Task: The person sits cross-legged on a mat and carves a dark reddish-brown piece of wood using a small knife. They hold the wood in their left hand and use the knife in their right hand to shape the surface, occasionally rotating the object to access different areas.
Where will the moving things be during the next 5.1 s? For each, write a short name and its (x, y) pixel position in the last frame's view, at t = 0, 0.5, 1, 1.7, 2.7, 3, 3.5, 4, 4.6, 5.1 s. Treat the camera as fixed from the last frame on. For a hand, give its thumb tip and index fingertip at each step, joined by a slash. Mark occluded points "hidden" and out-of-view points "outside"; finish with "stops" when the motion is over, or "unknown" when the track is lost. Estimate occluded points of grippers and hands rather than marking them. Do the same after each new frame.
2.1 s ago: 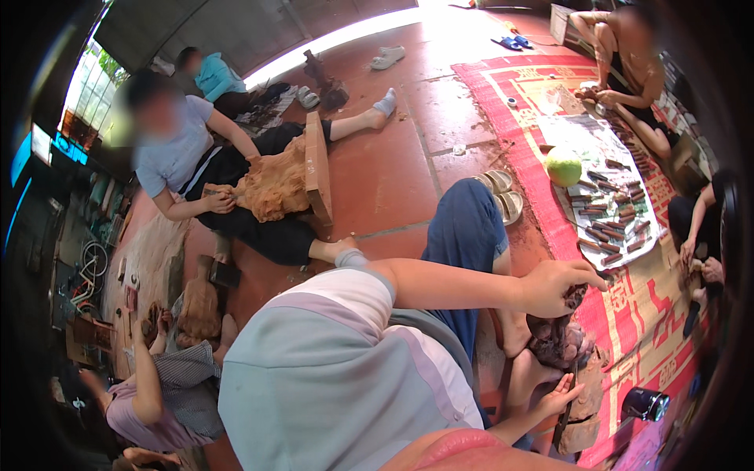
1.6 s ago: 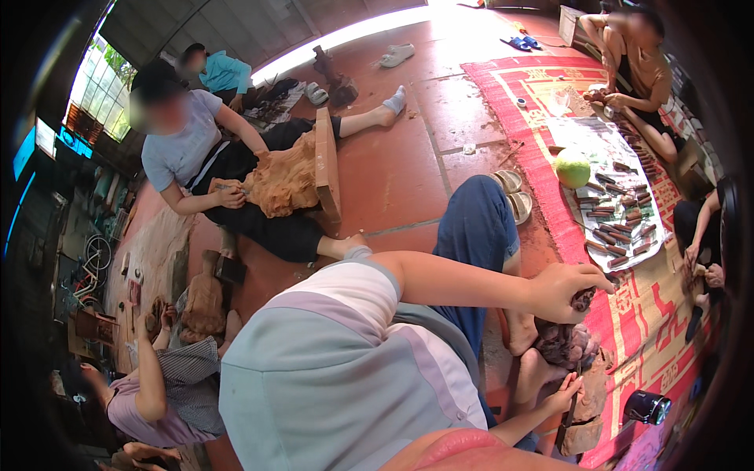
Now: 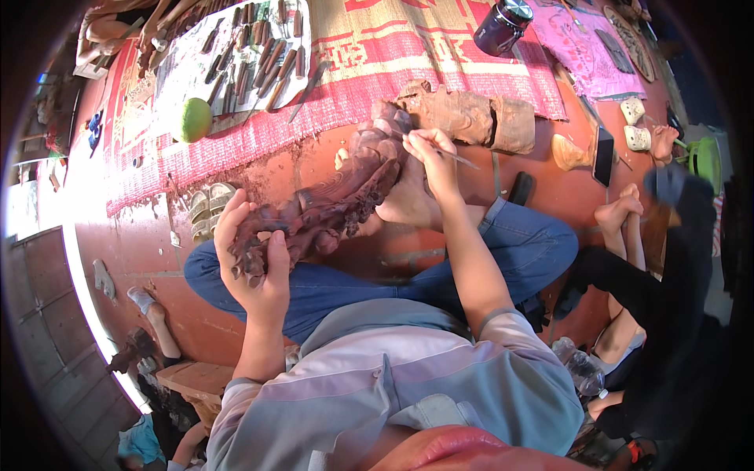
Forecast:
dark reddish-brown wood carving: (329, 200) (323, 199) (321, 194) (320, 197) (303, 204) (303, 204) (313, 195) (323, 189) (301, 196) (296, 187)
small flat metal carving knife: (442, 151) (434, 140) (442, 146) (431, 138) (421, 125) (438, 109) (415, 137) (397, 114) (372, 107) (364, 87)
left hand: (276, 234)/(244, 206) (278, 235)/(249, 205) (277, 238)/(249, 209) (283, 237)/(249, 207) (292, 234)/(256, 205) (292, 233)/(257, 205) (288, 234)/(257, 207) (286, 238)/(253, 207) (293, 250)/(256, 218) (285, 245)/(248, 209)
right hand: (412, 138)/(412, 136) (404, 132)/(407, 131) (410, 138)/(411, 141) (405, 135)/(406, 137) (404, 129)/(404, 127) (409, 121)/(406, 118) (399, 139)/(399, 136) (389, 132)/(390, 125) (381, 122)/(383, 120) (377, 122)/(383, 118)

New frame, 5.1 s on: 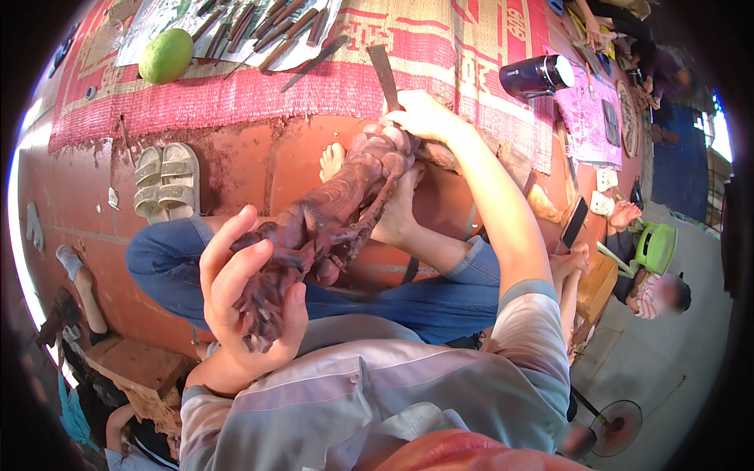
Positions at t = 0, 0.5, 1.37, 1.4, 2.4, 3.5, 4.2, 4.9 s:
dark reddish-brown wood carving: (326, 219) (331, 222) (337, 225) (339, 224) (343, 221) (347, 220) (363, 236) (367, 250)
small flat metal carving knife: (386, 85) (385, 90) (387, 88) (390, 83) (381, 78) (368, 87) (465, 111) (479, 172)
left hand: (295, 285)/(259, 242) (296, 281)/(256, 236) (294, 274)/(257, 228) (293, 274)/(255, 228) (281, 276)/(244, 227) (278, 275)/(237, 225) (281, 281)/(264, 246) (269, 279)/(289, 245)
right hand: (388, 128)/(392, 124) (389, 125)/(395, 120) (391, 129)/(394, 123) (390, 125)/(392, 121) (379, 124)/(382, 116) (377, 123)/(377, 114) (431, 125)/(432, 122) (451, 168)/(452, 161)

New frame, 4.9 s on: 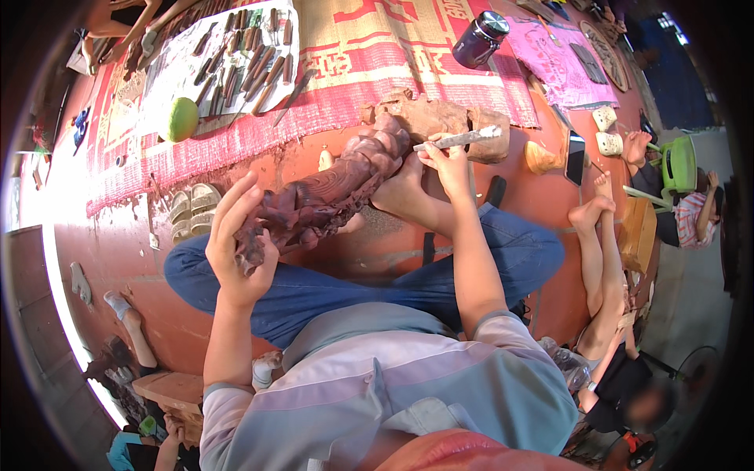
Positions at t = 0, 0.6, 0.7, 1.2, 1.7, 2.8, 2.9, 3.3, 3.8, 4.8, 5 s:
dark reddish-brown wood carving: (326, 194) (319, 191) (313, 190) (314, 189) (314, 192) (323, 188) (323, 190) (321, 194) (324, 197) (311, 192) (315, 191)
small flat metal carving knife: (456, 140) (393, 99) (388, 99) (376, 98) (365, 115) (369, 92) (371, 98) (353, 113) (350, 98) stops
left hand: (258, 234)/(258, 189) (276, 246)/(272, 219) (275, 247)/(270, 219) (269, 247)/(242, 207) (248, 228)/(217, 188) (246, 234)/(226, 194) (246, 233)/(227, 195) (249, 230)/(233, 195) (249, 229)/(234, 192) (260, 235)/(246, 195) (260, 235)/(246, 197)
right hand: (429, 145)/(429, 139) (386, 132)/(385, 127) (386, 133)/(384, 130) (384, 135)/(381, 130) (381, 138)/(378, 133) (377, 128)/(375, 123) (377, 133)/(374, 127) (373, 136)/(368, 133) (366, 134)/(363, 131) (376, 134)/(372, 127) (376, 135)/(373, 126)

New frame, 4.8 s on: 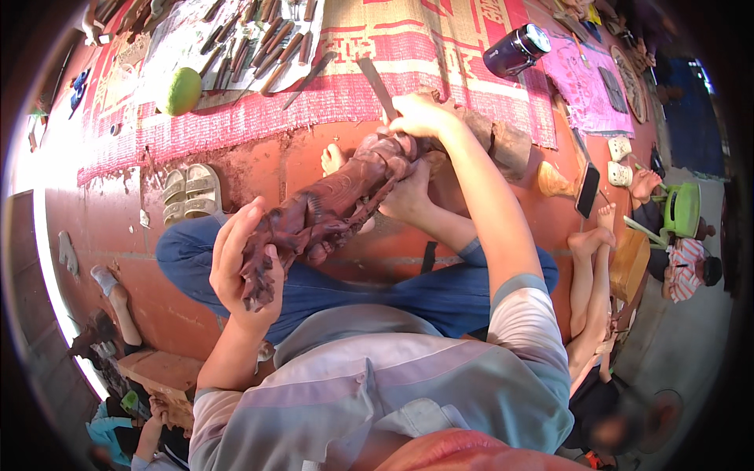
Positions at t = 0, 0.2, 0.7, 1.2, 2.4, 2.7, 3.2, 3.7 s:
small flat metal carving knife: (381, 92) (379, 93) (459, 79) (440, 149) (444, 114) (442, 112) (445, 150) (425, 144)
left hand: (266, 249)/(254, 207) (267, 249)/(254, 209) (269, 247)/(255, 209) (276, 253)/(261, 216) (282, 251)/(269, 218) (280, 255)/(268, 220) (293, 267)/(276, 233) (326, 285)/(319, 250)
right hand: (395, 134)/(392, 125) (395, 134)/(392, 123) (427, 100)/(426, 96) (427, 143)/(427, 140) (431, 121)/(430, 117) (428, 117)/(426, 115) (427, 148)/(432, 145) (418, 143)/(419, 138)

